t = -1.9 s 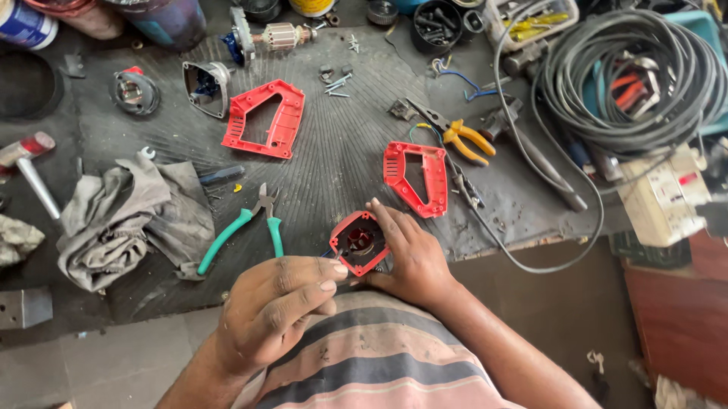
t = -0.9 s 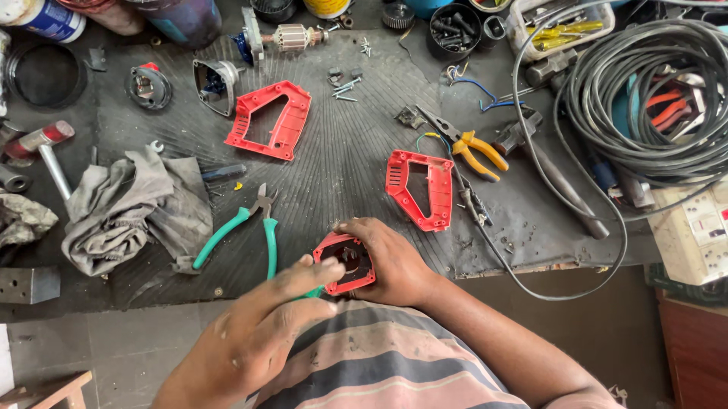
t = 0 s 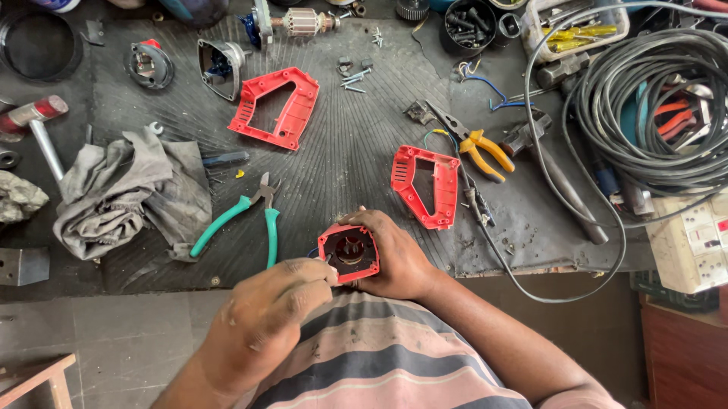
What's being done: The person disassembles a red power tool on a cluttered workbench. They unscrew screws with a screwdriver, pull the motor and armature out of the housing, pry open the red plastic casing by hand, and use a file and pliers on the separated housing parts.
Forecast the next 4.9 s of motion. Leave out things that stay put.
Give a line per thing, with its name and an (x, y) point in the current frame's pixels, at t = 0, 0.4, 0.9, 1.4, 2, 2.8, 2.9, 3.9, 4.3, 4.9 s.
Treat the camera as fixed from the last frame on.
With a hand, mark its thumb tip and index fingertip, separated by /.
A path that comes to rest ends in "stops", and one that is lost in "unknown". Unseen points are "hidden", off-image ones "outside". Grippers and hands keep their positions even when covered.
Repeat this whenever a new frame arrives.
green-handled screwdriver: (314, 273) (311, 267) (406, 294) hidden hidden hidden (373, 153) hidden hidden (377, 132)
red motor housing: (349, 252) (354, 249) (383, 236) (380, 238) (369, 235) (368, 228) (373, 218) (375, 227) (370, 226) (377, 241)
black plastic baffle ring with two screws: (349, 251) (354, 249) (382, 232) (378, 237) (366, 232) (372, 214) (372, 211) hidden hidden hidden
left hand: (316, 297)/(323, 288) (349, 291)/(311, 212) (379, 267)/(374, 213) (387, 270)/(380, 209) (380, 264)/(372, 206) (386, 251)/(361, 197) (392, 242)/(367, 191) (320, 189)/(398, 219) (319, 191)/(399, 224) (376, 225)/(380, 187)
right hand: (344, 278)/(351, 220) (352, 279)/(359, 211) (413, 310)/(381, 279) (426, 246)/(410, 270) (397, 251)/(395, 266) (385, 180)/(387, 217) (390, 126)/(385, 161) (382, 152)/(344, 163) (377, 157)/(348, 176) (401, 98)/(374, 86)

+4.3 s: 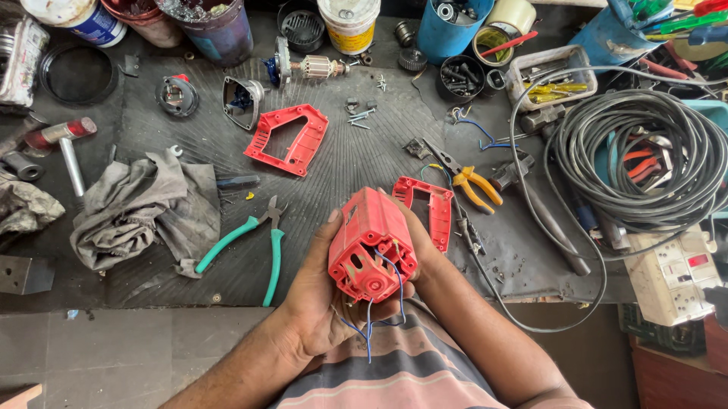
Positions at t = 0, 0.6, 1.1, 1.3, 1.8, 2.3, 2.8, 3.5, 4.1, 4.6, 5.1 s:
green-handled screwdriver: hidden (380, 162) (368, 189) (363, 202) (347, 240) hidden hidden hidden (307, 257) (278, 246) (237, 240)
red motor housing: (371, 247) (377, 260) (370, 258) (360, 265) (352, 260) (346, 268) (354, 265) (350, 259) (335, 257) (322, 256) (301, 257)
black plastic baffle ring with two screws: hidden hidden (369, 255) (360, 269) (351, 262) hidden hidden (350, 263) (335, 259) (322, 256) (302, 257)
left hand: (328, 210)/(399, 243) (379, 242)/(381, 212) (364, 289)/(363, 225) (358, 289)/(357, 227) (352, 286)/(350, 220) (352, 286)/(354, 224) (354, 287)/(359, 222) (354, 285)/(350, 217) (322, 288)/(331, 243) (296, 248)/(288, 220) (256, 244)/(243, 218)
right hand: (379, 185)/(351, 201) (403, 133)/(379, 123) (390, 287)/(391, 296) (380, 250)/(374, 261) (359, 246)/(353, 260) (364, 258)/(349, 259) (360, 244)/(357, 259) (373, 211)/(357, 238) (330, 270)/(314, 235) (308, 284)/(318, 211) (299, 282)/(290, 219)

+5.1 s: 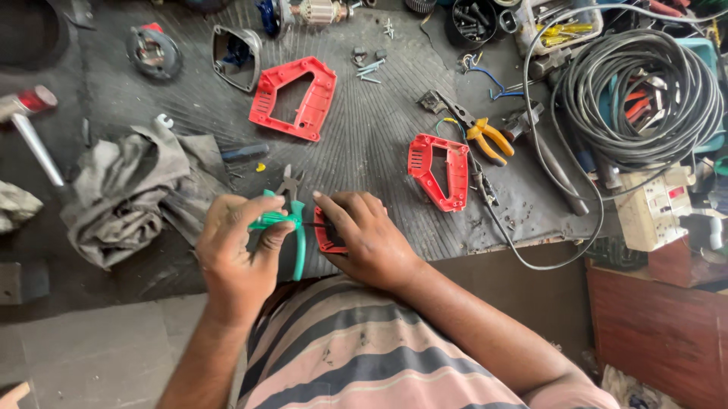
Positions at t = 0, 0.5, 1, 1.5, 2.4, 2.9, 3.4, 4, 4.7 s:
green-handled screwdriver: (276, 220) (271, 228) (286, 217) (346, 227) (371, 218) (372, 216) (376, 210) (357, 198) (353, 209)
red motor housing: (333, 228) (336, 223) (346, 222) (371, 218) (377, 217) stops
black plastic baffle ring with two screws: (334, 228) (338, 222) (347, 222) (371, 218) (377, 217) stops
left hand: (295, 222)/(280, 196) (282, 227)/(268, 198) (290, 215)/(282, 178) (346, 230)/(356, 183) (361, 225)/(378, 192) (381, 221)/(379, 173) (381, 218)/(384, 165) (380, 219)/(378, 196) (373, 220)/(363, 204)
right hand: (331, 253)/(321, 191) (328, 251)/(330, 183) (335, 253)/(334, 188) (364, 252)/(363, 185) (373, 250)/(370, 185) (371, 248)/(370, 179) (371, 247)/(370, 180) (370, 245)/(368, 189) (368, 248)/(368, 198)

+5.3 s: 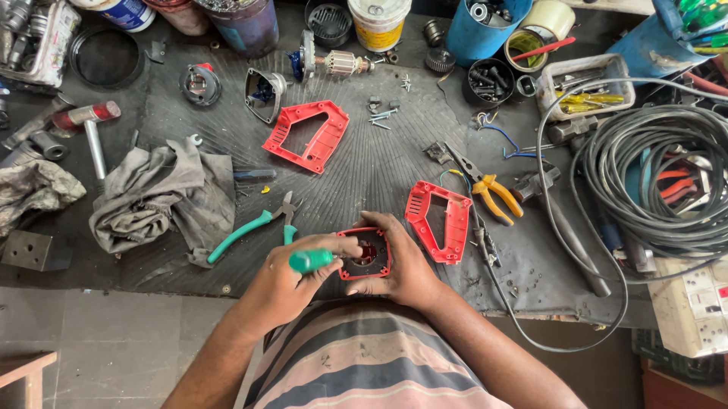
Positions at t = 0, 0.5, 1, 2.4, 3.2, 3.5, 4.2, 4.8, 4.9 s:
green-handled screwdriver: (313, 260) (362, 254) (356, 255) (415, 238) hidden hidden (398, 239) hidden hidden
red motor housing: (364, 253) (374, 259) (370, 256) (383, 256) (386, 260) (390, 263) (385, 260) (378, 253) (387, 253)
black plastic baffle ring with two screws: (365, 254) (368, 259) (371, 263) (384, 257) hidden hidden (385, 260) (378, 253) (386, 251)
left hand: (340, 265)/(345, 244) (375, 257)/(382, 245) (373, 263)/(374, 247) (398, 284)/(390, 220) (394, 278)/(391, 221) (395, 278)/(393, 225) (391, 274)/(388, 222) (392, 285)/(371, 212) (394, 285)/(378, 215)
right hand: (350, 295)/(367, 214) (355, 284)/(364, 225) (351, 290)/(367, 222) (421, 249)/(409, 235) (428, 261)/(416, 275) (426, 265)/(411, 261) (420, 241)/(407, 251) (428, 262)/(421, 257) (426, 270)/(422, 269)

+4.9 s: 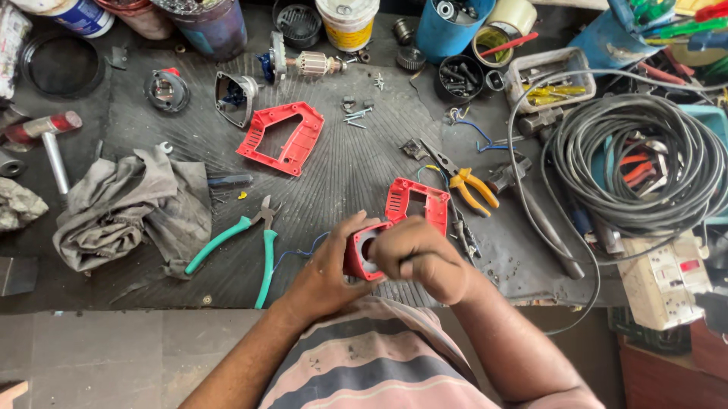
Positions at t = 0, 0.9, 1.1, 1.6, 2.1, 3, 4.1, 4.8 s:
red motor housing: (370, 251) (361, 258) stops
black plastic baffle ring with two screws: (369, 250) (361, 258) stops
right hand: (408, 265)/(404, 265) (426, 240)/(418, 251) (425, 250)/(417, 264) (422, 250)/(418, 258) (424, 229)/(411, 234) (430, 237)/(419, 247) (426, 245)/(415, 250) (416, 240)/(405, 252)

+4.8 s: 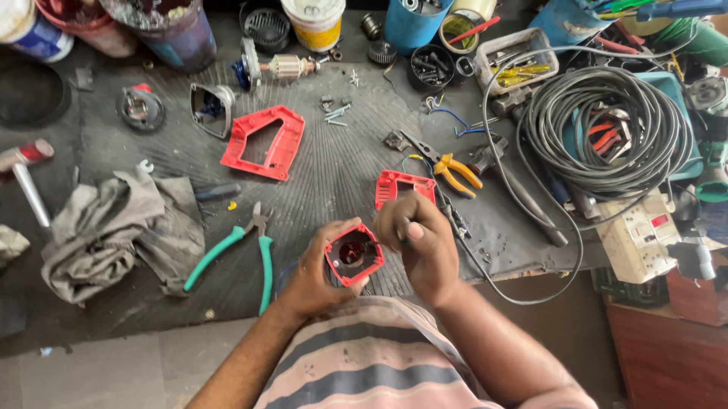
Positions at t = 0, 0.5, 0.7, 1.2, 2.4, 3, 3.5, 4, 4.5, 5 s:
green-handled screwdriver: (403, 231) (362, 242) (375, 255) (383, 257) (379, 281) (312, 227) (340, 231) stops
red motor housing: (354, 254) (351, 253) (354, 257) (352, 254) (365, 253) (364, 272) (367, 271) (371, 271) (380, 271) (397, 275)
black plastic baffle ring with two screws: (354, 253) (350, 253) (353, 257) (351, 253) (362, 252) (361, 271) (360, 271) (340, 242) (351, 152) (350, 157)
left hand: (366, 281)/(352, 223) (359, 282)/(353, 220) (358, 285)/(356, 222) (357, 284)/(357, 223) (375, 255)/(365, 242) (280, 252)/(277, 229) (339, 285)/(348, 272) (316, 268)/(319, 244) (364, 172)/(343, 160) (348, 234)/(340, 226)
right hand: (413, 227)/(403, 240) (414, 258)/(399, 238) (436, 244)/(387, 249) (443, 243)/(404, 245) (359, 291)/(350, 219) (369, 295)/(359, 241) (370, 298)/(350, 246) (376, 302)/(364, 245) (376, 303)/(371, 243) (392, 311)/(395, 246)

